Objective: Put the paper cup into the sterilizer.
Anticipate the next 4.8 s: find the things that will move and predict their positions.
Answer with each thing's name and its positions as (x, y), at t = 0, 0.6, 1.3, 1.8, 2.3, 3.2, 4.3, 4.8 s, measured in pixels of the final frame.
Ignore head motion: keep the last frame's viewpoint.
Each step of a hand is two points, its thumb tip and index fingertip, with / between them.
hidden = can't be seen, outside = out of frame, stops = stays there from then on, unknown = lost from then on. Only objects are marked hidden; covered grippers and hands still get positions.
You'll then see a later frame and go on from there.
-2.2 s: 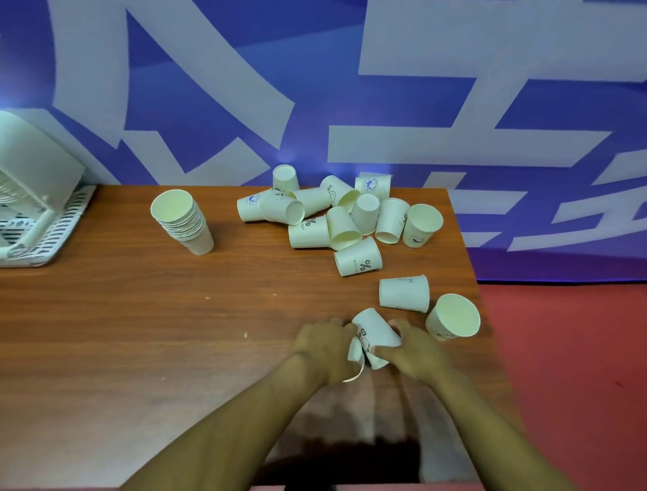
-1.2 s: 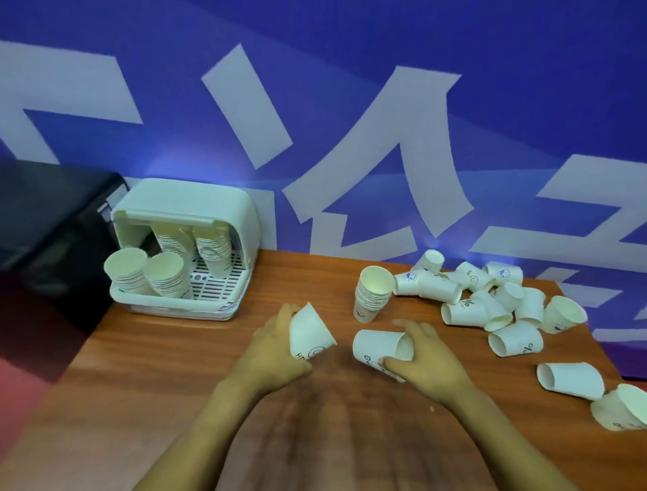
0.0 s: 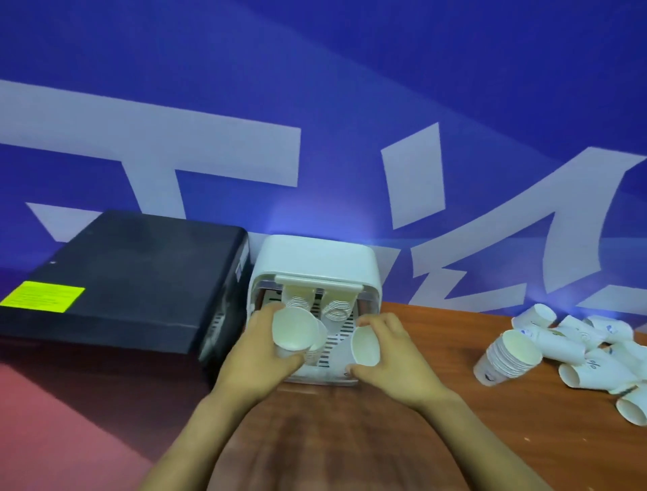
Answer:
white paper cup with black logo: (294, 331) (269, 315) (275, 329) (265, 326) stops
white paper cup with black lettering: (360, 347) (314, 322) (307, 333) stops
white paper cup with blue logo: (523, 341) (523, 341) (523, 341) (523, 341) (523, 341) (526, 333) (564, 368) (572, 387)
white printed paper cup: (559, 346) (559, 346) (559, 346) (559, 346) (559, 346) (566, 344) (624, 362) outside
left hand: (307, 355)/(294, 308) (281, 329)/(266, 289) (286, 339)/(273, 299) (371, 370)/(372, 347) (583, 425)/(570, 405) (554, 354)/(541, 322) (600, 382)/(563, 342) (613, 411)/(575, 351)
right hand: (347, 369)/(353, 321) (301, 329)/(308, 288) (307, 348)/(313, 308) (400, 380)/(396, 361) (606, 417)/(591, 401) (583, 356)/(577, 327) (631, 371)/(620, 333) outside

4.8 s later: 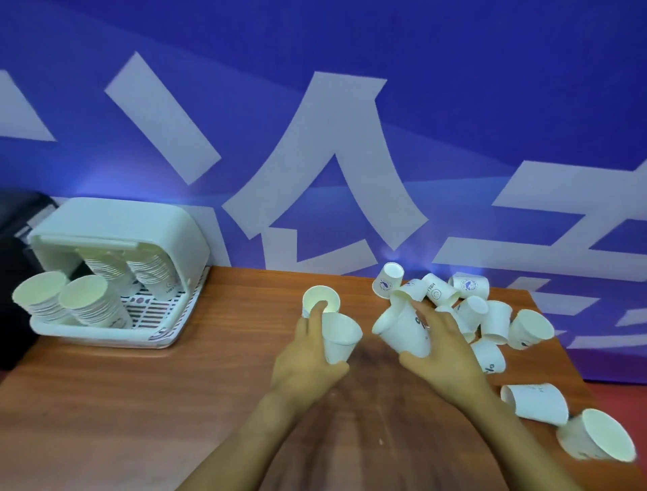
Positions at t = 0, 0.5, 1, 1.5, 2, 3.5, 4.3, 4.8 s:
white paper cup with blue logo: (340, 337) (181, 325) (34, 291) (5, 267) (42, 289) hidden hidden hidden
white printed paper cup: (402, 328) (254, 322) (108, 303) (68, 271) (85, 294) (80, 290) stops
white paper cup with percent sign: (415, 334) (415, 334) (415, 334) (415, 334) (415, 334) (415, 334) (438, 330) (413, 340)
left hand: (346, 357)/(325, 299) (184, 347)/(179, 291) (26, 314)/(34, 262) (5, 285)/outside (51, 311)/(39, 268) (400, 359)/(396, 338) (437, 342)/(430, 311) (415, 355)/(403, 317)
right hand: (400, 353)/(410, 300) (233, 348)/(267, 287) (82, 330)/(114, 271) (39, 290)/(72, 243) (62, 321)/(102, 269) (416, 354)/(417, 342) (452, 329)/(464, 316) (450, 331)/(458, 307)

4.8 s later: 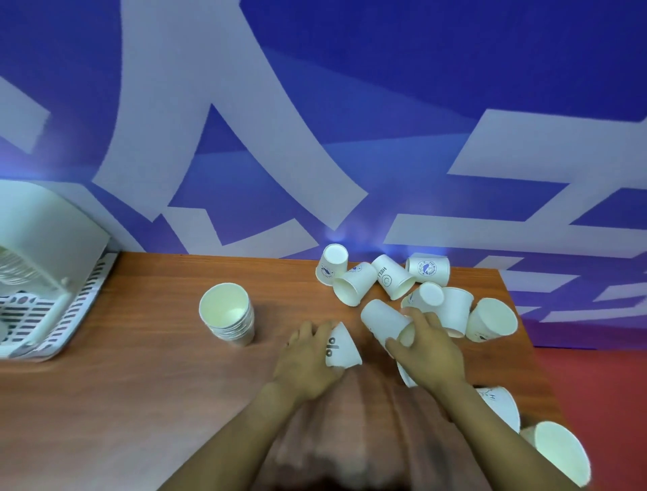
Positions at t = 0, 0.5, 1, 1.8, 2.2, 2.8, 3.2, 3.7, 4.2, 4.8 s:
white paper cup with percent sign: (342, 347) (268, 374) (28, 393) outside outside outside outside stops
white paper cup: (385, 323) (325, 349) (134, 377) outside outside outside outside stops
left hand: (344, 366)/(337, 316) (268, 415)/(260, 330) outside/(14, 338) outside outside outside outside outside (106, 490)/(124, 447) (238, 446)/(249, 413)
right hand: (388, 335)/(402, 303) (320, 371)/(336, 318) (106, 404)/(141, 336) outside outside outside outside outside (175, 475)/(194, 440) (305, 449)/(312, 418)

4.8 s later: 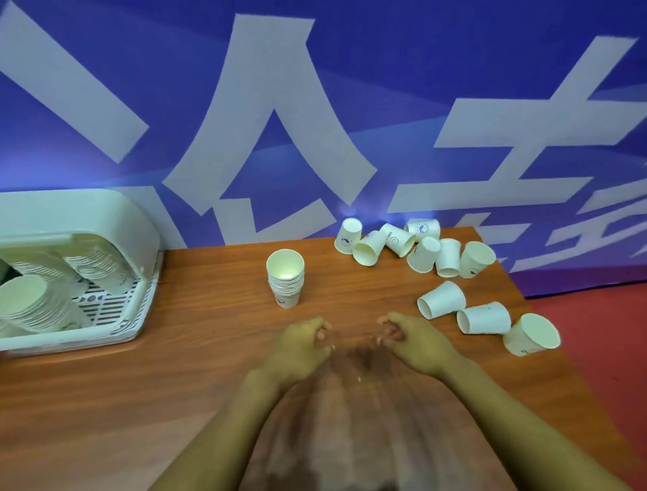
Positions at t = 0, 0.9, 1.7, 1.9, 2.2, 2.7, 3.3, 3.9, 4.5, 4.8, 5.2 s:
white paper cup with percent sign: (441, 301) (436, 302) (421, 293) (395, 298) (345, 316) (213, 343) (137, 338) (113, 292) (119, 303) (101, 301) (42, 308)
white paper cup with black lettering: (484, 319) (474, 322) (469, 309) (451, 301) (408, 313) (290, 344) (227, 335) (190, 302) (193, 306) (170, 297) (99, 294)
left hand: (331, 345)/(330, 327) (453, 312)/(435, 288) (448, 296)/(419, 270) (422, 304)/(398, 285) (370, 328)/(338, 293) (217, 363)/(192, 314) (142, 346)/(118, 313) (103, 307)/(100, 269) (86, 307)/(113, 276) (91, 306)/(101, 273) outside
right hand: (377, 338)/(375, 323) (493, 318)/(481, 291) (486, 307)/(474, 282) (475, 308)/(460, 278) (428, 326)/(411, 289) (282, 362)/(282, 311) (211, 347)/(212, 299) (156, 307)/(169, 270) (158, 311)/(173, 274) (133, 304)/(144, 264) (54, 305)/(55, 261)

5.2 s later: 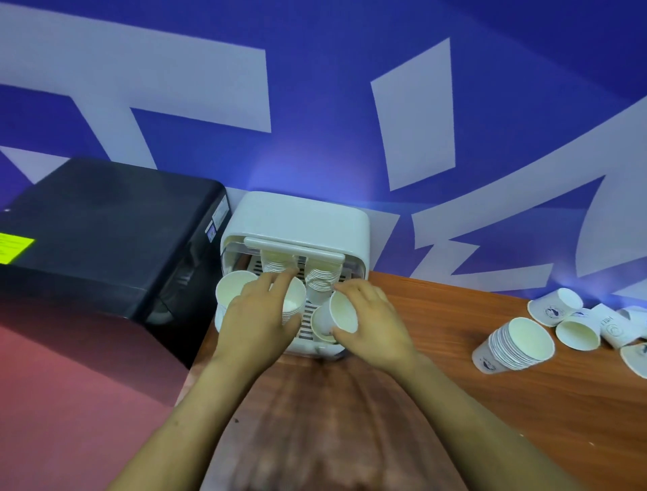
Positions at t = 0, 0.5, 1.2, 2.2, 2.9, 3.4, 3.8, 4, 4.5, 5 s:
white paper cup with blue logo: (554, 307) (554, 307) (554, 307) (563, 301) (542, 317) (574, 362) (612, 385) (604, 395) (540, 386) (367, 342)
white paper cup with blue logo: (579, 330) (579, 330) (579, 330) (582, 328) (559, 344) (603, 360) outside outside (613, 383) (461, 372)
left hand: (299, 310)/(296, 263) (294, 325)/(295, 278) (498, 387)/(489, 358) (614, 336)/(601, 301) (565, 327)/(565, 306) (601, 373)/(582, 335) outside/(629, 372) outside/(630, 392) (591, 438)/(566, 377) (388, 366)/(362, 305)
right hand: (331, 327)/(333, 281) (339, 345)/(339, 295) (520, 390)/(506, 366) (634, 358)/(614, 324) (603, 372)/(574, 338) (636, 374)/(633, 350) outside outside outside (469, 398)/(475, 338)

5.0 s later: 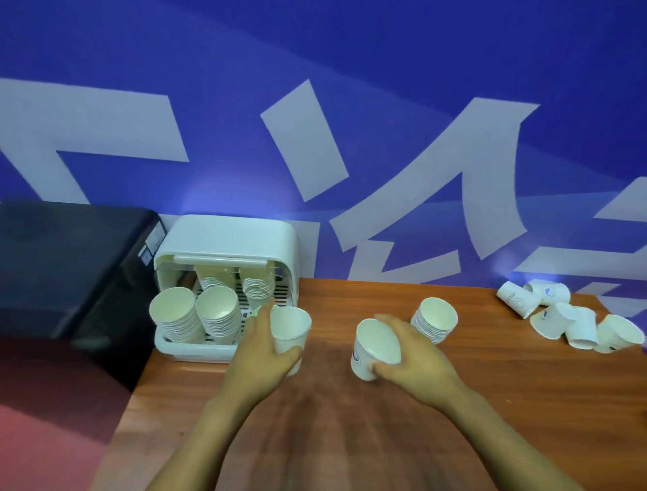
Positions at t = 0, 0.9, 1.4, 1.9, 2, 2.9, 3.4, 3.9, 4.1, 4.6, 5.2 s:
white paper cup with blue logo: (289, 333) (271, 304) (271, 316) (248, 314) (248, 314) hidden hidden hidden hidden hidden hidden
white paper cup with blue logo: (375, 348) (353, 326) (330, 325) (268, 306) (267, 309) (267, 318) (267, 318) hidden hidden hidden hidden
white paper cup: outside outside outside outside outside outside outside outside outside outside (641, 401)
left hand: (301, 347)/(278, 299) (274, 320)/(260, 295) (281, 326)/(273, 281) (256, 323)/(240, 275) (255, 322)/(240, 275) (386, 380)/(378, 350) (553, 445)/(533, 414) (633, 426)/(609, 398) outside outside outside
right hand: (371, 363)/(375, 313) (348, 339)/(353, 294) (326, 339)/(329, 293) (259, 316)/(267, 271) (257, 325)/(267, 274) (422, 391)/(415, 366) (588, 428)/(567, 403) outside outside outside (633, 341)/(617, 306)

